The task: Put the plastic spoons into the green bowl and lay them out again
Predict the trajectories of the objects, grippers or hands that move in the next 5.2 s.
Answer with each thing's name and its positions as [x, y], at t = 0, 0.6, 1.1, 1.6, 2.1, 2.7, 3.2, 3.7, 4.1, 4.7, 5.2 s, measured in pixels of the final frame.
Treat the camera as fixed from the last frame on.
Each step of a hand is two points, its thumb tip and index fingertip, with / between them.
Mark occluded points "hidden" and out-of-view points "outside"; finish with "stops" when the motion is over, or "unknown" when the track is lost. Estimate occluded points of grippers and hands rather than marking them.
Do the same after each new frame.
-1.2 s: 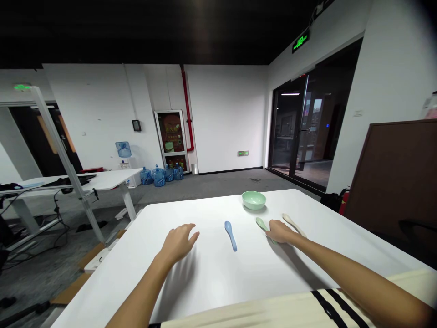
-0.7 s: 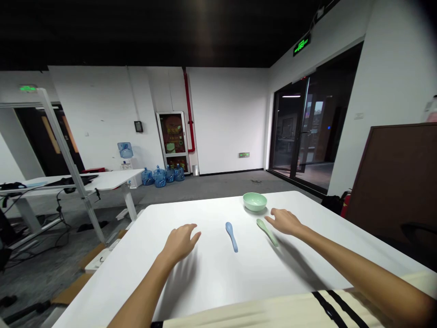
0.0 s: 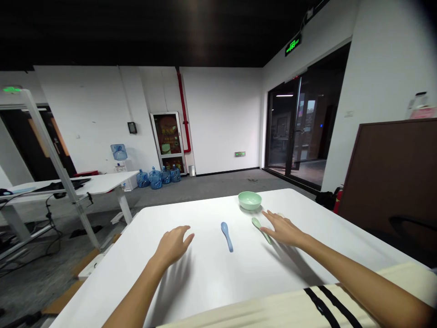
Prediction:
beige plastic spoon: [285, 222] [285, 222] [285, 222] [285, 221] [260, 197] [250, 200] [249, 201] [253, 203] stops
right hand: [262, 228]/[262, 212] [264, 223]/[265, 211] [281, 216]/[288, 219] [292, 227]/[293, 225] [266, 200]/[269, 204] [253, 201]/[255, 202] [251, 200]/[255, 203] [261, 204]/[264, 199] [265, 218]/[267, 207] [265, 219]/[266, 210] [256, 201]/[260, 202]

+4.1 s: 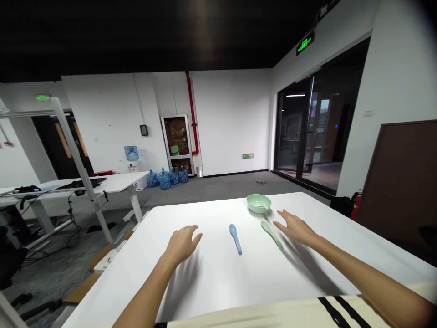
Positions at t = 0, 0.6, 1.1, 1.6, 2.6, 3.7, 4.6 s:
beige plastic spoon: [264, 207] [264, 207] [264, 207] [259, 204] [248, 212] [242, 233] hidden
right hand: [275, 221]/[277, 211] [275, 223]/[276, 214] [265, 204]/[269, 205] [260, 204]/[264, 204] [254, 220]/[258, 226] [249, 244]/[252, 247] [237, 243]/[236, 236]

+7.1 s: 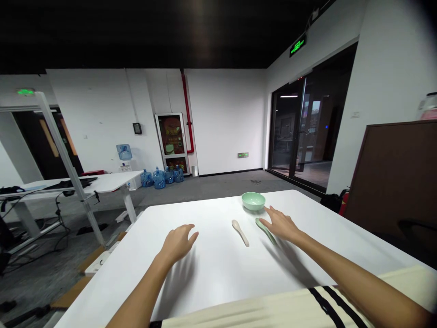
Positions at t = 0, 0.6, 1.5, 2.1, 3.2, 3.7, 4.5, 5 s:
beige plastic spoon: [240, 232] [240, 232] [240, 232] [237, 228] [252, 202] [253, 203] [257, 203] [257, 203]
right hand: [261, 217]/[264, 207] [262, 221]/[265, 210] [244, 222]/[251, 224] [242, 233]/[244, 233] [255, 201]/[258, 202] [255, 199]/[259, 201] [266, 221]/[269, 212] [267, 221]/[269, 212]

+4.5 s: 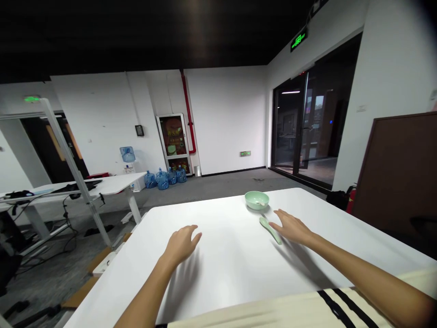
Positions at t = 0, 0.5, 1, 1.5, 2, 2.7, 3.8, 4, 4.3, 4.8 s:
beige plastic spoon: [261, 203] [261, 203] [261, 203] [261, 203] [256, 203] [256, 198] [272, 222] [273, 224] stops
right hand: [271, 222]/[274, 212] [271, 221]/[274, 212] [271, 223]/[273, 213] [267, 215]/[269, 210] [257, 200]/[263, 204] [257, 198]/[261, 201] [278, 228]/[283, 232] [279, 230]/[283, 234] stops

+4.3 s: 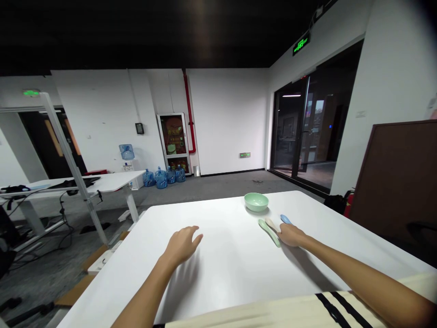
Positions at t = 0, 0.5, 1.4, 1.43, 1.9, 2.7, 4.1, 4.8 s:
green plastic spoon: [269, 231] [269, 231] [262, 226] [261, 225] [248, 230] [247, 232] stops
right hand: [279, 233]/[283, 237] [278, 234]/[283, 237] [267, 233]/[271, 235] [265, 233]/[271, 236] [252, 237]/[259, 243] [250, 234]/[257, 239] [273, 226]/[275, 217] [280, 236]/[280, 233]

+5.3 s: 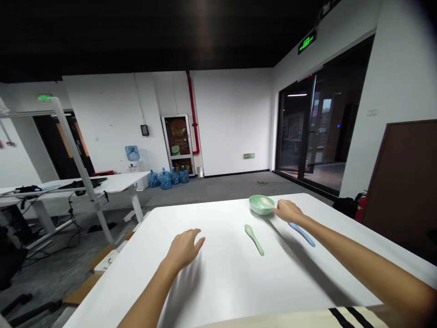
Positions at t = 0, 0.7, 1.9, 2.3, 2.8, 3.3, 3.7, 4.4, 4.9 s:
beige plastic spoon: [269, 204] [262, 206] [267, 209] [267, 209] [267, 209] [267, 209] [267, 209] [262, 207] [259, 203]
right hand: [276, 210]/[279, 212] [265, 206]/[268, 206] [277, 224]/[277, 213] [275, 231]/[276, 217] [276, 232]/[276, 218] [276, 230]/[275, 219] [272, 221]/[273, 218] [261, 206]/[267, 205] [264, 204]/[267, 207]

